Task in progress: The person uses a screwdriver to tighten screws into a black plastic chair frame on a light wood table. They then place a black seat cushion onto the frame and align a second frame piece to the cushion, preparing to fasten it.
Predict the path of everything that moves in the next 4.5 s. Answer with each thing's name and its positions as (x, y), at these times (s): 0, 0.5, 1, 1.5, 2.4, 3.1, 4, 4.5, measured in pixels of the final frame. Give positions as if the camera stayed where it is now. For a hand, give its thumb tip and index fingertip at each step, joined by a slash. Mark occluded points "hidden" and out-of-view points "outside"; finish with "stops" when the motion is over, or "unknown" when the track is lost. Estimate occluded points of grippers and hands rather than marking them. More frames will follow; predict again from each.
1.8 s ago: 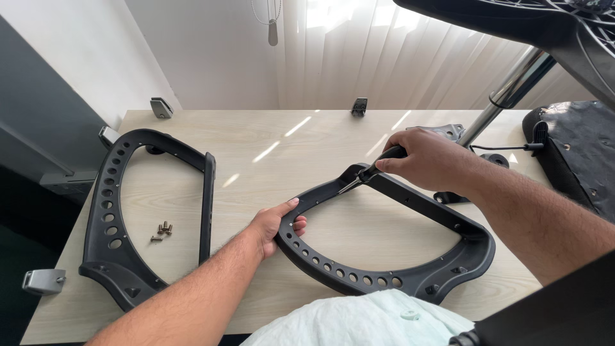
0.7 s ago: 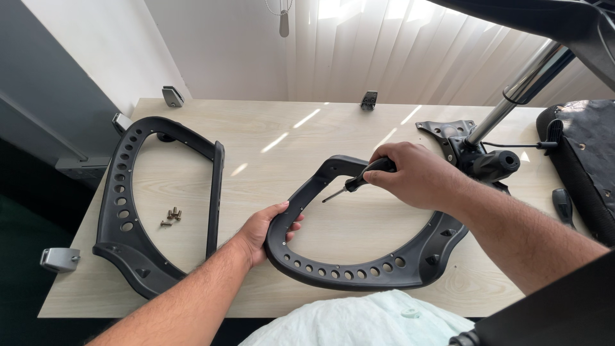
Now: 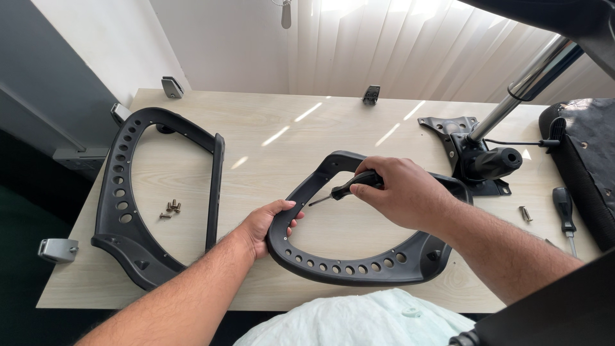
black-handled screwdriver: (345, 190) (339, 188) (339, 188) (340, 188) (345, 191) (341, 186) (342, 183) (335, 182)
right hand: (350, 190)/(362, 186) (347, 189)/(357, 184) (348, 186)/(357, 183) (346, 186)/(357, 182) (356, 181)/(381, 204) (355, 182)/(358, 172) (345, 163)/(376, 180) (335, 174)/(360, 175)

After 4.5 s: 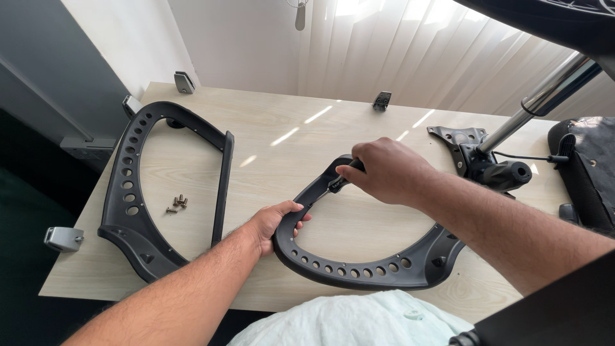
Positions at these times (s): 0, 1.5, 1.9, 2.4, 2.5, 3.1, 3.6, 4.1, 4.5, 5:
black-handled screwdriver: (340, 182) (340, 181) (338, 182) (330, 182) (332, 183) (332, 181) (335, 182) (349, 191) (374, 199) (369, 213)
right hand: (341, 174)/(366, 176) (345, 181)/(355, 167) (346, 170)/(357, 161) (325, 162)/(354, 177) (323, 163)/(357, 181) (333, 174)/(351, 175) (336, 174)/(358, 180) (358, 190)/(367, 194) (383, 202)/(390, 204) (380, 229)/(389, 212)

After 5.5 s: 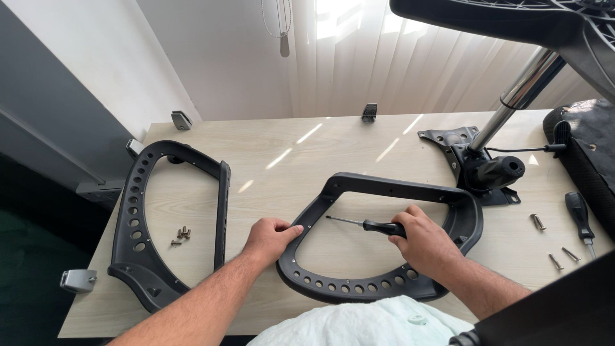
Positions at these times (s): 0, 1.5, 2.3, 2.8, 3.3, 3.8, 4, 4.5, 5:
black plastic chair armrest frame: (379, 291) (399, 273) (399, 273) (399, 274) (397, 273) (399, 272) (404, 263) (407, 253) (408, 251)
black-handled screwdriver: (377, 227) (367, 208) (349, 203) (342, 205) (342, 206) (340, 206) (335, 199) (324, 191) (320, 187)
left hand: (297, 229)/(293, 235) (309, 220)/(305, 220) (309, 217)/(311, 225) (311, 226)/(312, 227) stops
right hand: (391, 239)/(397, 226) (371, 211)/(378, 206) (353, 202)/(359, 194) (345, 202)/(352, 195) (346, 205)/(353, 198) (347, 208)/(350, 198) (343, 197)/(346, 190) (333, 186)/(326, 173) (311, 174)/(344, 173)

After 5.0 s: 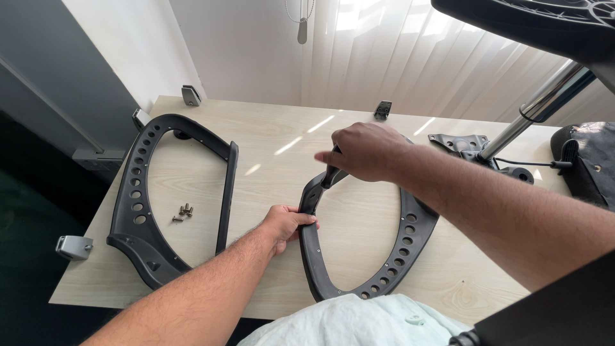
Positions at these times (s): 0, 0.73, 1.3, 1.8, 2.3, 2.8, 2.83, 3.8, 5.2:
right hand: (323, 162)/(355, 165) (317, 155)/(320, 150) (325, 152)/(349, 158) (320, 155)/(342, 156) (317, 171)/(319, 163) (323, 164)/(315, 156) (326, 165)/(320, 158) (316, 158)/(348, 162) (319, 159)/(348, 163)

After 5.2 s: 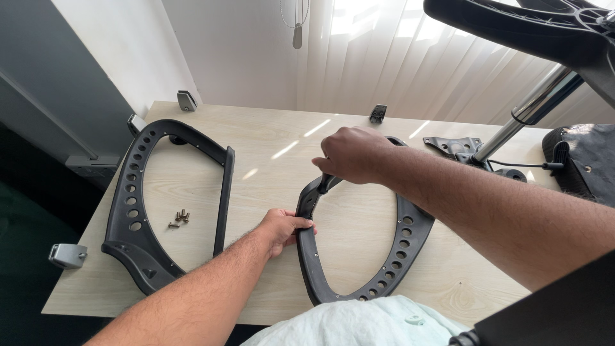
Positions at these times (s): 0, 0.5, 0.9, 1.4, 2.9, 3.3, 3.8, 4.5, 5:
black plastic chair armrest frame: (406, 252) (406, 252) (404, 251) (401, 264) (405, 252) (406, 254) (404, 253) (406, 255) (406, 258)
right hand: (315, 165)/(343, 169) (322, 173)/(336, 170) (322, 173)/(328, 162) (309, 162)/(338, 174) (322, 185)/(328, 177) (317, 182)/(334, 176) (332, 189)/(329, 188) (331, 189)/(332, 175) (322, 189)/(323, 184)

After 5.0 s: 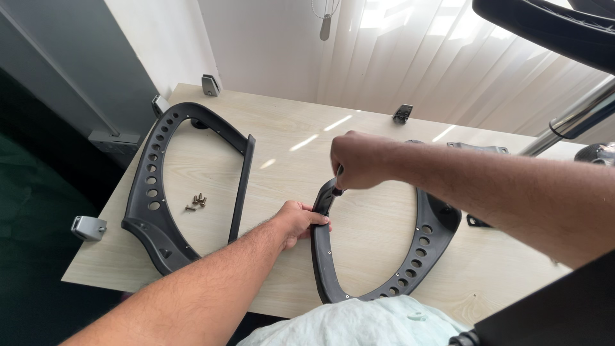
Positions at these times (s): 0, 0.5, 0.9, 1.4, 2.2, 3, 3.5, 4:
black plastic chair armrest frame: (422, 259) (424, 256) (422, 258) (424, 260) (412, 261) (373, 245) (378, 240) (345, 221)
black-handled screwdriver: (339, 185) (348, 179) (342, 184) (345, 188) (412, 214) (432, 216) (417, 215) (397, 223)
left hand: (326, 220)/(325, 216) (326, 219)/(326, 216) (326, 220)/(325, 215) (328, 221)/(324, 215) (325, 210)/(322, 212) (296, 183)/(294, 181) (356, 260)/(342, 221) (324, 240)/(321, 217)
right hand: (343, 184)/(344, 180) (356, 183)/(356, 171) (348, 189)/(341, 182) (347, 183)/(352, 179) (419, 217)/(422, 213) (439, 222)/(436, 222) (428, 228)/(419, 221) (403, 237)/(399, 228)

